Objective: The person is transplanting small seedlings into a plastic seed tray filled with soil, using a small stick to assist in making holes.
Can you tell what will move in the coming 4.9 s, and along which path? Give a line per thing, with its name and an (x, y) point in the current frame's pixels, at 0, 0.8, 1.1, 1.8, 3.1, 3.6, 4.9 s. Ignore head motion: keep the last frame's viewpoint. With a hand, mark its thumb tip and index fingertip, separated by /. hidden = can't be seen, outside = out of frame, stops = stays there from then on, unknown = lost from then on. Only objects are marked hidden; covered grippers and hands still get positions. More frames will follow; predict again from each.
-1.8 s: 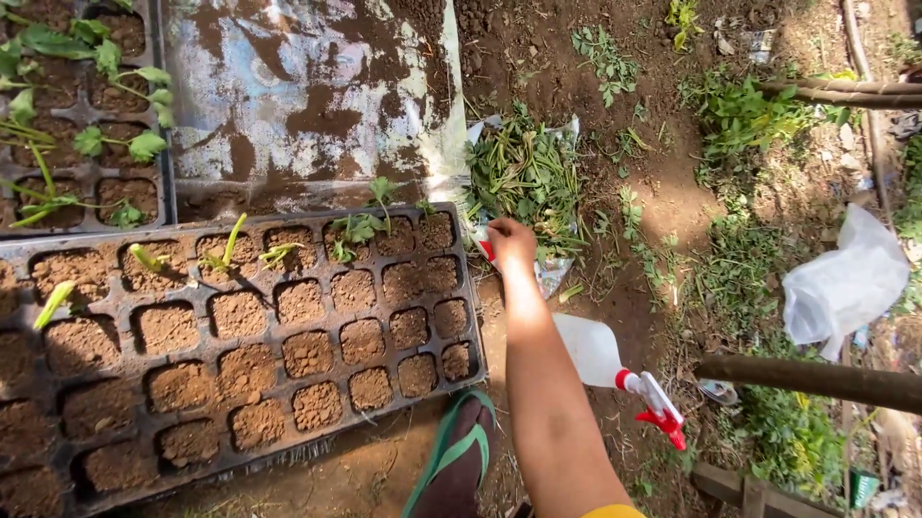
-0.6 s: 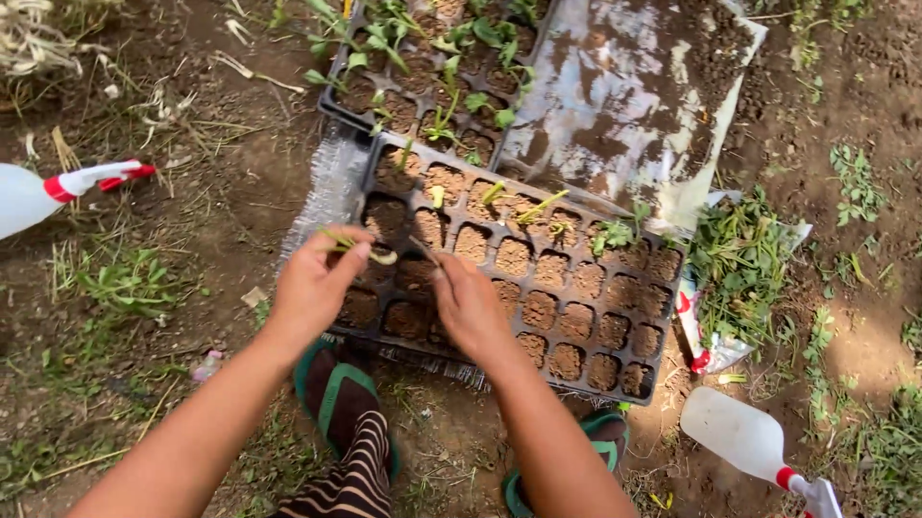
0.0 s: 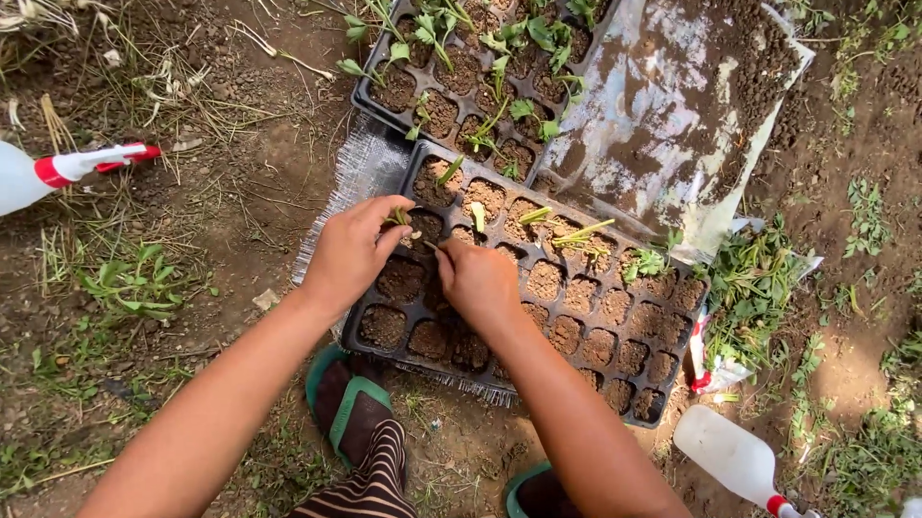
thin green seedling with pale root: (401, 219) (415, 218) (417, 218) (450, 229) (415, 232) (417, 236) (370, 219)
left hand: (407, 229)/(409, 206) (414, 234)/(416, 203) (415, 232)/(418, 204) (420, 239)/(438, 217) (401, 236)/(406, 221) (405, 236)/(404, 222) unknown
right hand: (441, 256)/(444, 254) (445, 249)/(447, 245) (452, 253)/(452, 248) (436, 255)/(439, 249) (447, 248)/(438, 240) (444, 256)/(436, 247) (734, 334)/(729, 326)

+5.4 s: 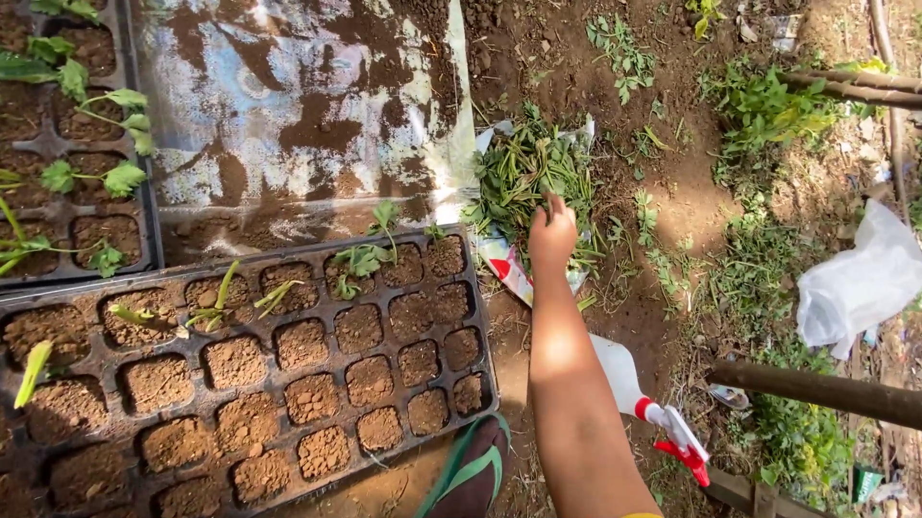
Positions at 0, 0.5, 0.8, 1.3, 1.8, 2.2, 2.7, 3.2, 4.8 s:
small wooden stick: hidden hidden hidden (5, 452) outside (26, 431) (30, 433) (21, 453) hidden
short green stem seedling: hidden (554, 243) (311, 420) outside outside outside outside outside outside
right hand: (541, 211)/(547, 198) (565, 249)/(570, 232) (336, 443)/(333, 431) (56, 462)/(43, 435) (20, 451)/(26, 434) (50, 437)/(55, 421) (57, 441)/(61, 426) (61, 461)/(50, 447) (410, 342)/(402, 330)

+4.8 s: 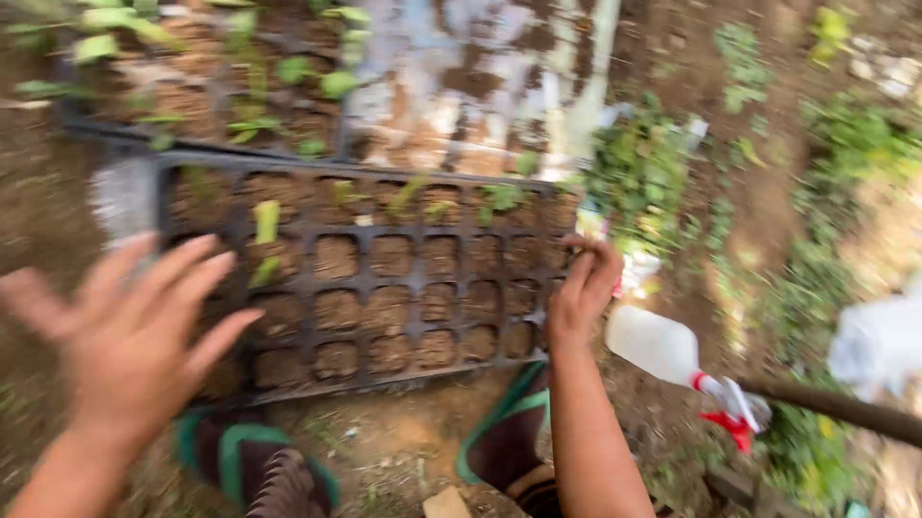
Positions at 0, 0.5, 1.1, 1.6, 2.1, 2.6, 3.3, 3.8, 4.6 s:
small wooden stick: hidden hidden hidden hidden (372, 306) (300, 267) (279, 237) (275, 245) (282, 250)
thick green stalk seedling: hidden hidden (613, 200) (504, 306) (134, 380) (219, 309) (232, 269) (226, 268) (245, 270)
right hand: (582, 258)/(579, 246) (605, 253)/(605, 258) (631, 233)/(632, 234) (561, 362)/(557, 333) (408, 331)/(382, 311) (332, 271)/(332, 268) (306, 246)/(312, 245) (304, 244)/(307, 246) (314, 252)/(318, 253)

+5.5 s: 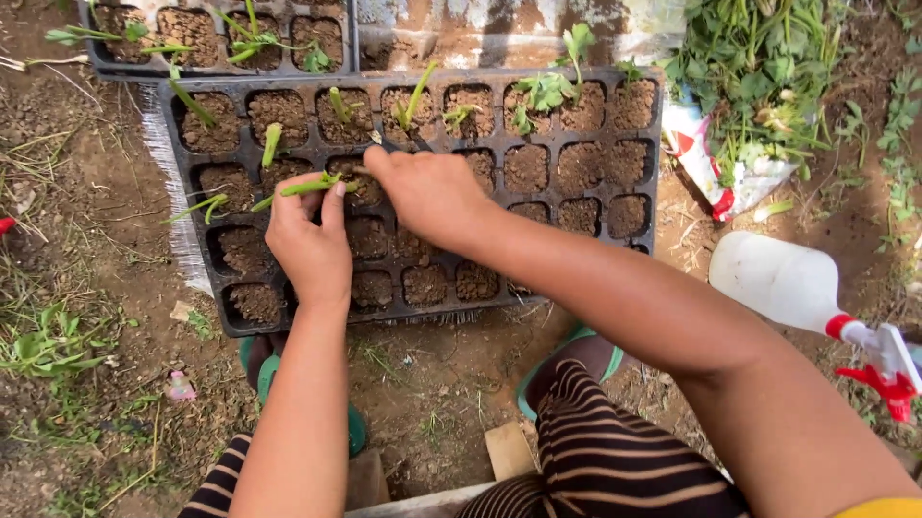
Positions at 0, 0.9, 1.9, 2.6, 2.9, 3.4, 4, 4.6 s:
small wooden stick: (359, 170) hidden hidden (400, 188) hidden hidden hidden hidden
thick green stalk seedling: (314, 184) (323, 198) (321, 199) (323, 200) (322, 216) (325, 190) (322, 182) (332, 185)
left hand: (331, 184)/(320, 174) (345, 195)/(331, 191) (337, 193)/(324, 188) (347, 195)/(331, 183) (351, 204)/(331, 179) (347, 195)/(335, 186) (339, 190)/(329, 179) (346, 194)/(334, 181)
right hand: (391, 169)/(384, 168) (411, 201)/(398, 193) (375, 164)/(375, 172) (468, 189)/(432, 174) (653, 172)/(615, 137) (655, 214)/(624, 196) (396, 190)/(379, 198) (390, 170)/(375, 183)

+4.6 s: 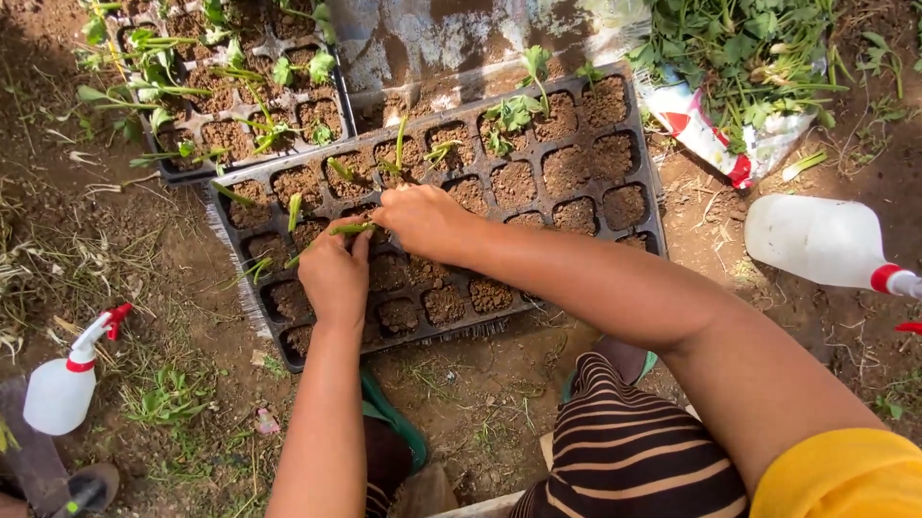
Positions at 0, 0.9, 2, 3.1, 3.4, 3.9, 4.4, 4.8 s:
small wooden stick: hidden (395, 201) hidden hidden (431, 216) hidden hidden hidden
thick green stalk seedling: (351, 227) (339, 240) (337, 231) (347, 235) (348, 249) (359, 239) (372, 252) (372, 252)
left hand: (363, 232)/(353, 224) (343, 238)/(322, 224) (340, 228)/(342, 236) (357, 244)/(346, 240) (359, 255)/(335, 246) (381, 274)/(357, 263) (545, 277)/(556, 265) (562, 253)/(573, 245)
right hand: (397, 208)/(390, 222) (431, 196)/(412, 193) (386, 198)/(370, 209) (395, 221)/(384, 222) (477, 224)/(448, 216) (696, 189)/(680, 175) (798, 113)/(783, 116) (770, 108)/(782, 84)

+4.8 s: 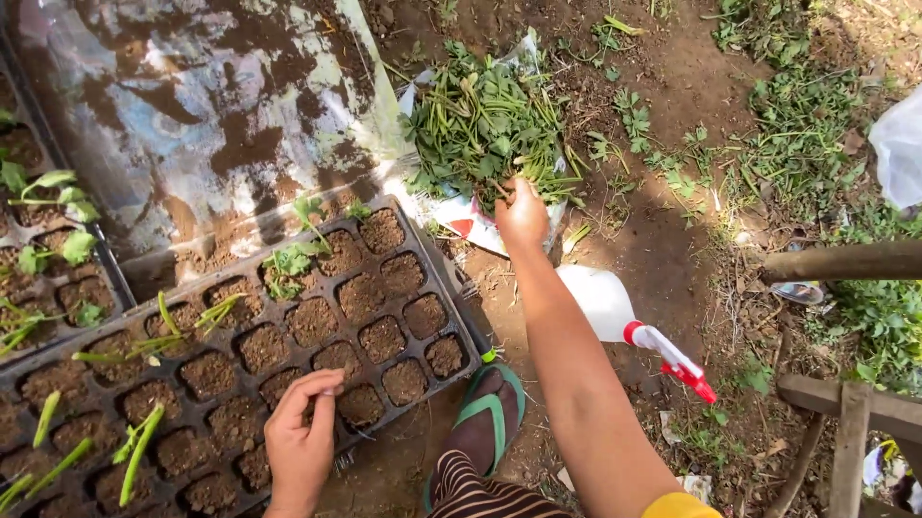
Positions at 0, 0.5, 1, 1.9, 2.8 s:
small dark-leafed seedling: hidden (455, 229) (253, 411) (131, 403) (166, 394)
left hand: (329, 395)/(340, 383) (367, 381)/(369, 359) (243, 418)/(245, 399) (132, 415)/(115, 402) (157, 407)/(143, 400)
right hand: (504, 205)/(507, 185) (461, 257)/(460, 248) (282, 425)/(277, 406) (205, 384)/(204, 379) (207, 392)/(208, 388)

